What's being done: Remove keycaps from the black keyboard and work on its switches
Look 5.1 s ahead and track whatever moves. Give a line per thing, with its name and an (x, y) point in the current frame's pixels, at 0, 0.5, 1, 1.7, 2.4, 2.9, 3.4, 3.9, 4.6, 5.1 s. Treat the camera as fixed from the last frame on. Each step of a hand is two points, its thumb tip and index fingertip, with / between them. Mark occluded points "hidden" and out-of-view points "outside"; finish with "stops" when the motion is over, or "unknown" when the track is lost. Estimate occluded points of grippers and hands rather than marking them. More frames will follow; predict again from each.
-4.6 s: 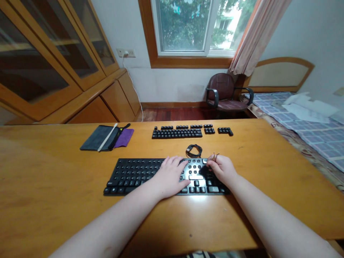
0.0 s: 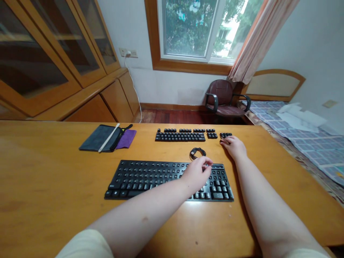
black wire keycap puller: hidden hidden hidden hidden (234, 136) (224, 141) (225, 141) (224, 140) (241, 142) (240, 142)
right hand: (221, 142)/(222, 141) (224, 142)/(225, 140) (224, 141)/(224, 139) (227, 140)/(226, 139) (233, 138)/(232, 138) (225, 142)/(227, 147) (225, 142)/(226, 146) (225, 143)/(225, 146) (242, 144)/(242, 146) (240, 144)/(241, 146)

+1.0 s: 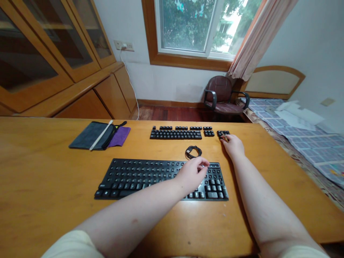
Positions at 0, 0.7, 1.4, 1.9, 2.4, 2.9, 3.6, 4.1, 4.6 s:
black wire keycap puller: hidden hidden (231, 134) (222, 139) (222, 139) (222, 138) (238, 141) (237, 140) (236, 137)
right hand: (222, 139)/(222, 137) (224, 138)/(223, 137) (230, 136)/(229, 137) (222, 141)/(224, 145) (222, 140)/(224, 145) (222, 141)/(223, 145) (239, 142)/(239, 144) (238, 142)/(238, 144) (236, 140)/(236, 140)

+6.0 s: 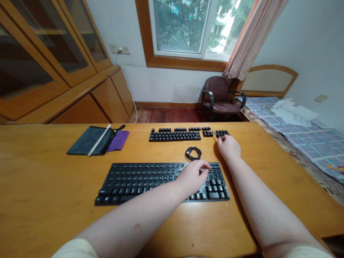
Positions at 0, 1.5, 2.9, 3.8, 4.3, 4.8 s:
black wire keycap puller: (219, 138) (200, 157) (202, 159) stops
left hand: (207, 171)/(211, 170) (197, 153)/(197, 157) (199, 155)/(199, 159) stops
right hand: (220, 138)/(220, 142) (215, 134)/(212, 133) (212, 133)/(210, 132) (214, 134)/(211, 132) stops

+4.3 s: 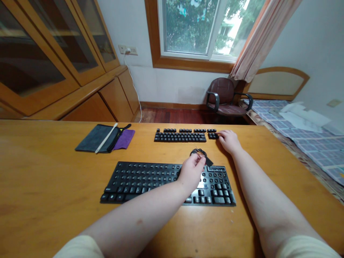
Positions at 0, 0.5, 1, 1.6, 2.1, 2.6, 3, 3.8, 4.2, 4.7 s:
right hand: (220, 136)/(216, 135) (220, 137)/(216, 135) (219, 136)/(216, 134) (223, 135)/(219, 132) (228, 135)/(224, 134) (227, 135)/(223, 134) (230, 134)/(226, 131) (227, 135)/(227, 136) (229, 135)/(226, 138) (223, 136)/(225, 138)

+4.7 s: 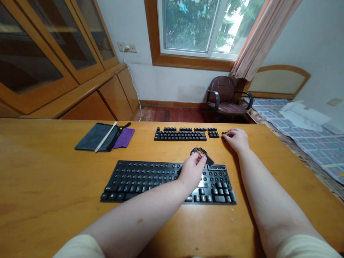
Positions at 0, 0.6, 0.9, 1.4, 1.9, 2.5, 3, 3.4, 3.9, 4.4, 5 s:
right hand: (223, 135)/(226, 137) (225, 133)/(227, 137) (226, 133)/(228, 135) (224, 135)/(225, 136) (227, 135)/(227, 135) (231, 133)/(231, 135) (229, 139)/(231, 141) (226, 140)/(230, 144) (226, 139)/(230, 144) (228, 139)/(230, 141) (228, 141)/(227, 140)

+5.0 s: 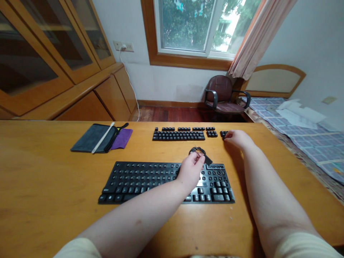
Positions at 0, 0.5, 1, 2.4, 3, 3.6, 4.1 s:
black wire keycap puller: (207, 161) (208, 161) (207, 161) (208, 161) (212, 166) (227, 170) (223, 180)
left hand: (204, 157)/(204, 160) (206, 156)/(205, 160) (204, 157)/(205, 160) (205, 157)/(205, 160) (209, 163)/(210, 162) (224, 200)/(219, 169) (225, 200)/(219, 169)
right hand: (226, 140)/(226, 139) (226, 139)/(225, 138) (223, 135)/(222, 134) (224, 134)/(224, 131) (211, 171)/(211, 169) (223, 174)/(223, 173) (216, 186)/(216, 188)

